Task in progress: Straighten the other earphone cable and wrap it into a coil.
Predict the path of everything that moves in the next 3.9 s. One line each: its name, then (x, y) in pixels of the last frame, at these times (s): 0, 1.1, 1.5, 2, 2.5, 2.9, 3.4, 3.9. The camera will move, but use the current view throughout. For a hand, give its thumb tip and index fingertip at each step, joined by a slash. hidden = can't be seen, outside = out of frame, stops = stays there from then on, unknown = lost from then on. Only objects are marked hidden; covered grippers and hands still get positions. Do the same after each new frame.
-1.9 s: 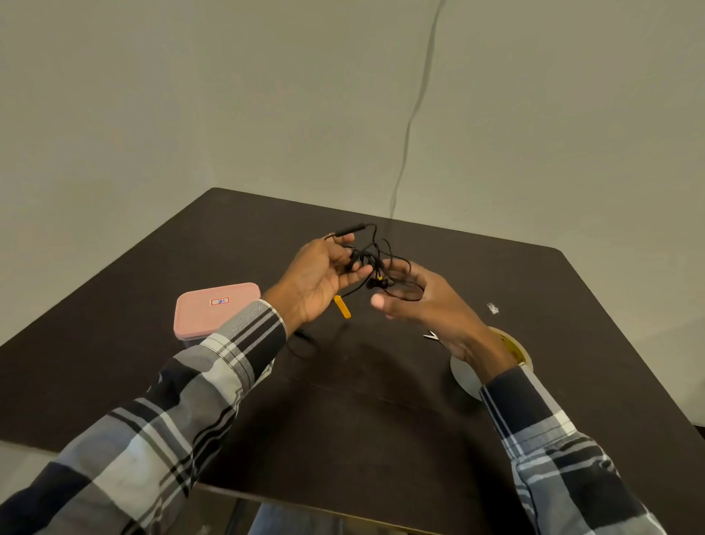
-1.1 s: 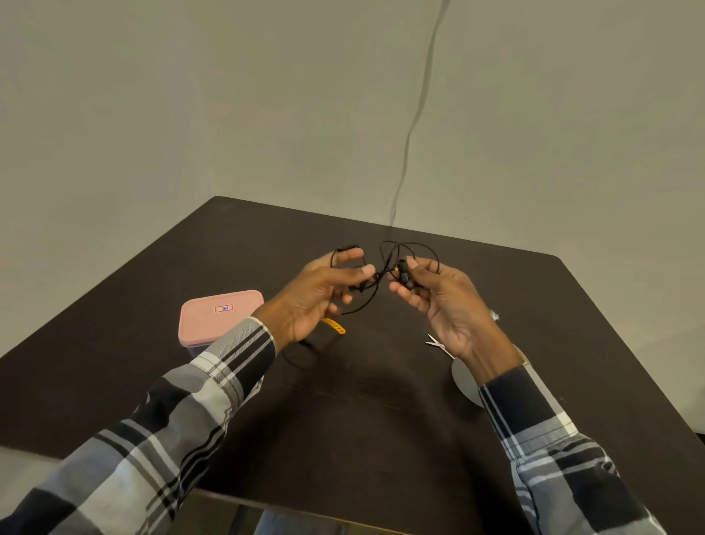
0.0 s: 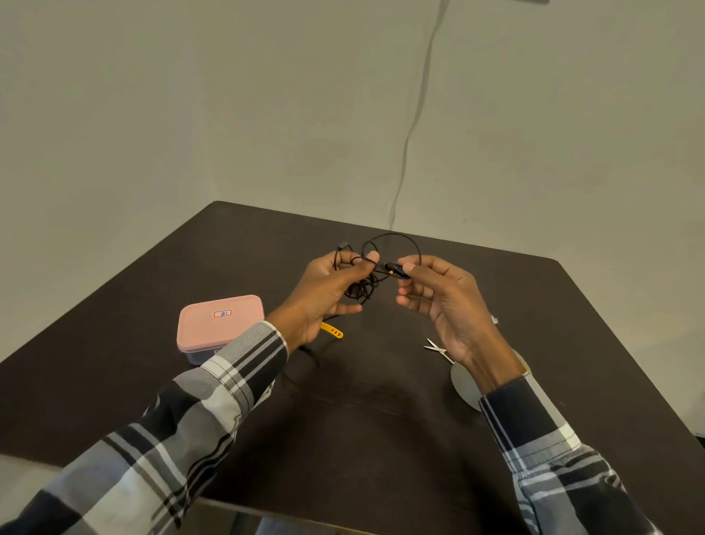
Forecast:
black wired earphones with yellow cable tie: (362, 282) (366, 305) (354, 310) (381, 325) (388, 322) (387, 309) (367, 285) (350, 296)
left hand: (377, 258)/(368, 264) (371, 278)/(381, 265) (354, 284)/(355, 280) (378, 279)/(380, 278) (406, 266)/(409, 259) (410, 252)/(390, 235) (363, 221)/(370, 242) (378, 241)/(359, 247)
right hand: (404, 267)/(398, 264) (424, 249)/(403, 256) (445, 239)/(427, 235) (410, 243)/(397, 229) (412, 229)/(396, 218) (401, 216)/(382, 210) (428, 198)/(423, 212) (445, 184)/(428, 204)

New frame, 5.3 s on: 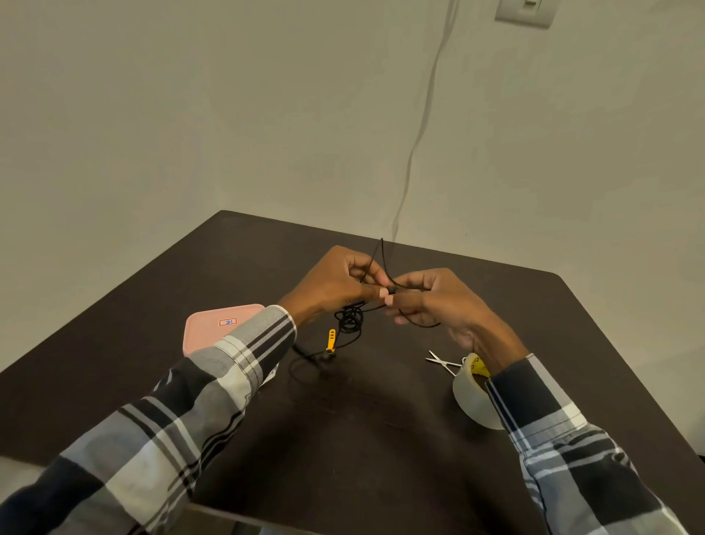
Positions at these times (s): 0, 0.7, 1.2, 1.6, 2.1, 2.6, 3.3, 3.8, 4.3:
black wired earphones with yellow cable tie: (351, 314) (350, 322) (348, 319) (346, 309) (339, 297) (351, 298) (342, 310) (374, 321) (370, 317)
left hand: (385, 294)/(384, 284) (378, 275)/(374, 296) (367, 290)/(380, 281) (383, 265)/(379, 270) (364, 272)/(364, 261) (358, 254)/(355, 285) (367, 281)/(345, 280) (362, 293)/(358, 287) (389, 326)/(386, 331)
right hand: (386, 301)/(380, 293) (410, 308)/(404, 278) (412, 358)/(406, 312) (367, 294)/(379, 289) (402, 255)/(393, 261) (409, 250)/(397, 243) (423, 252)/(427, 221) (443, 255)/(438, 231) (436, 238)/(435, 221)

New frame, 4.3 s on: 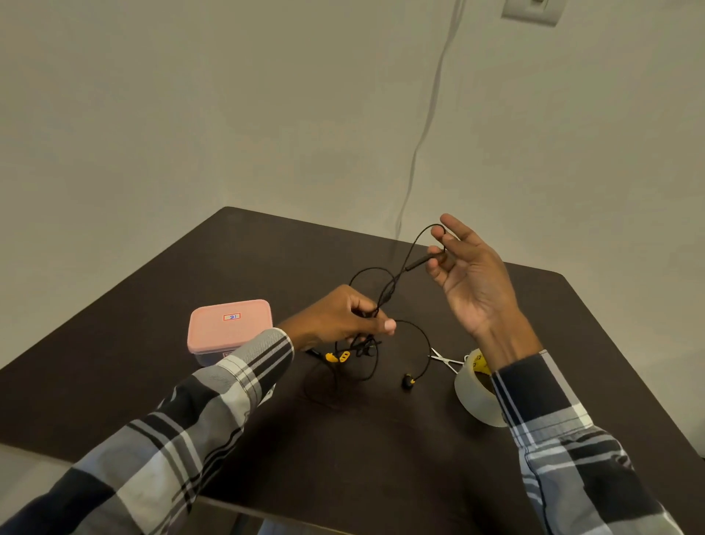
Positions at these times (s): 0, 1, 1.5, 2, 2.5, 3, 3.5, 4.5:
black wired earphones with yellow cable tie: (373, 315) (367, 315) (384, 310) (385, 307) (383, 308) (361, 307) (341, 314) (385, 244)
left hand: (392, 324)/(389, 329) (388, 273)/(381, 281) (386, 301)/(393, 273) (389, 291)/(389, 287) (378, 285)/(385, 297) (391, 285)/(366, 278) (363, 270)/(365, 296) (363, 237)/(377, 247)
right hand: (441, 237)/(439, 220) (366, 297)/(374, 303) (390, 285)/(384, 292) (399, 287)/(392, 289) (397, 297)/(394, 303) (411, 280)/(406, 278) (414, 349)/(412, 357) (443, 270)/(438, 259)

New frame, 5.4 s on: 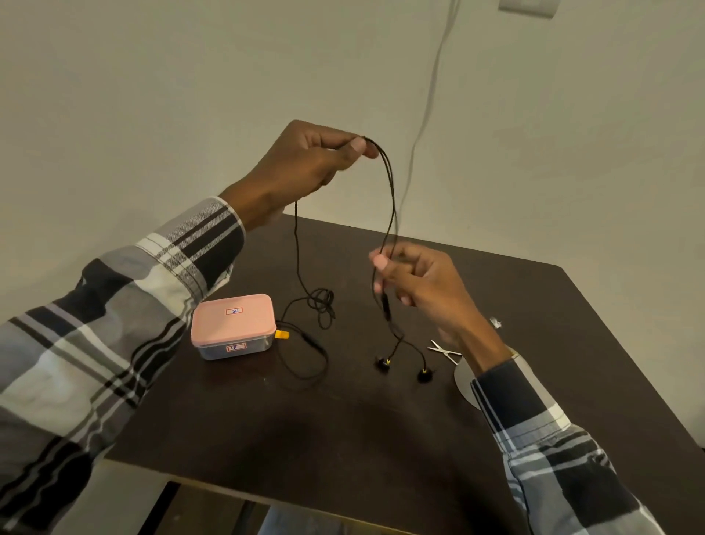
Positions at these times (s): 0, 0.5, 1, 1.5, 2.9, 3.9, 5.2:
black wired earphones with yellow cable tie: (391, 199) (332, 176) (309, 308) (329, 303) (324, 300) (378, 219) (403, 207)
left hand: (360, 140)/(372, 149) (291, 118)/(309, 132) (294, 222)/(284, 209) (421, 247)/(411, 263) (418, 235)/(399, 241) (358, 208)/(351, 229) (359, 201)/(355, 222)
right hand: (378, 257)/(373, 258) (374, 301)/(391, 295) (404, 266)/(395, 280) (412, 247)/(401, 260) (415, 264)/(402, 248) (470, 257)/(455, 264) (496, 210)/(486, 216)

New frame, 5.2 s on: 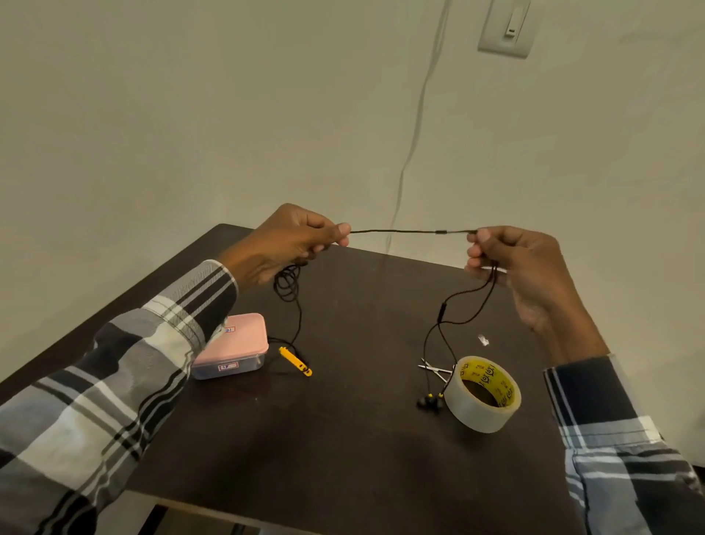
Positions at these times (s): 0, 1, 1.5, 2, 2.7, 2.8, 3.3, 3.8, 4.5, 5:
black wired earphones with yellow cable tie: (391, 231) (384, 228) (390, 250) (383, 248) (415, 231) (416, 231) (405, 258) (403, 261) (407, 217) (410, 217)
left hand: (349, 225)/(345, 244) (359, 231)/(357, 250) (348, 243)/(346, 260) (379, 243)/(375, 260) (349, 260)/(349, 264) (344, 258)/(345, 262) (343, 232)/(347, 233) (367, 221)/(373, 220) (316, 223)/(314, 215) (317, 237)/(300, 231)
right hand: (479, 233)/(469, 239) (451, 213)/(441, 218) (466, 242)/(457, 244) (384, 249)/(378, 249) (482, 205)/(475, 206) (489, 209)/(482, 209) (440, 273)/(437, 273) (420, 272)/(422, 272) (481, 223)/(466, 232) (497, 209)/(483, 216)

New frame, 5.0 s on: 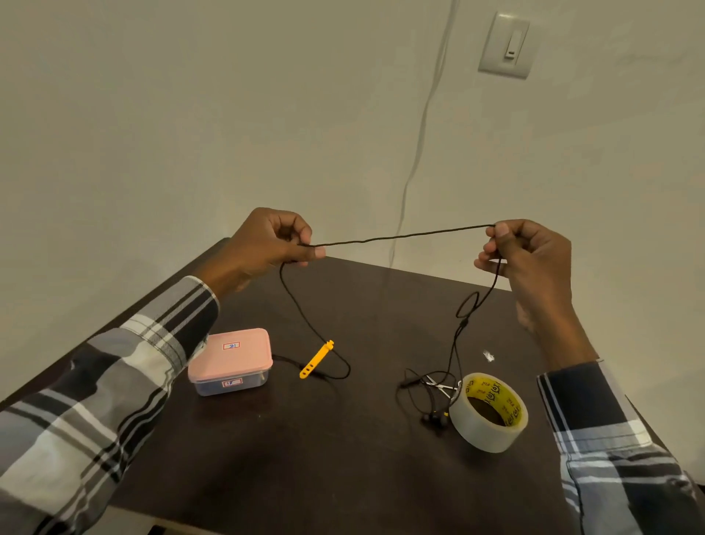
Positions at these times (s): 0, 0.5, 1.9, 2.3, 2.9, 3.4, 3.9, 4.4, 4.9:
black wired earphones with yellow cable tie: (413, 234) (385, 340) (425, 239) (404, 316) (429, 213) (442, 237) (383, 337) (364, 340) (383, 349)
left hand: (320, 254)/(304, 247) (364, 246)/(349, 241) (343, 215)/(348, 230) (387, 223)/(386, 243) (358, 248)/(360, 268) (343, 311)/(349, 318) (339, 246)/(354, 261) (357, 260)/(372, 279) (357, 242)/(360, 273)
right hand: (500, 226)/(486, 233) (412, 342)/(411, 346) (454, 253)/(453, 257) (383, 233)/(377, 233) (496, 177)/(488, 185) (524, 182)/(516, 187) (429, 257)/(426, 259) (377, 247)/(365, 251) (376, 271)/(368, 258)

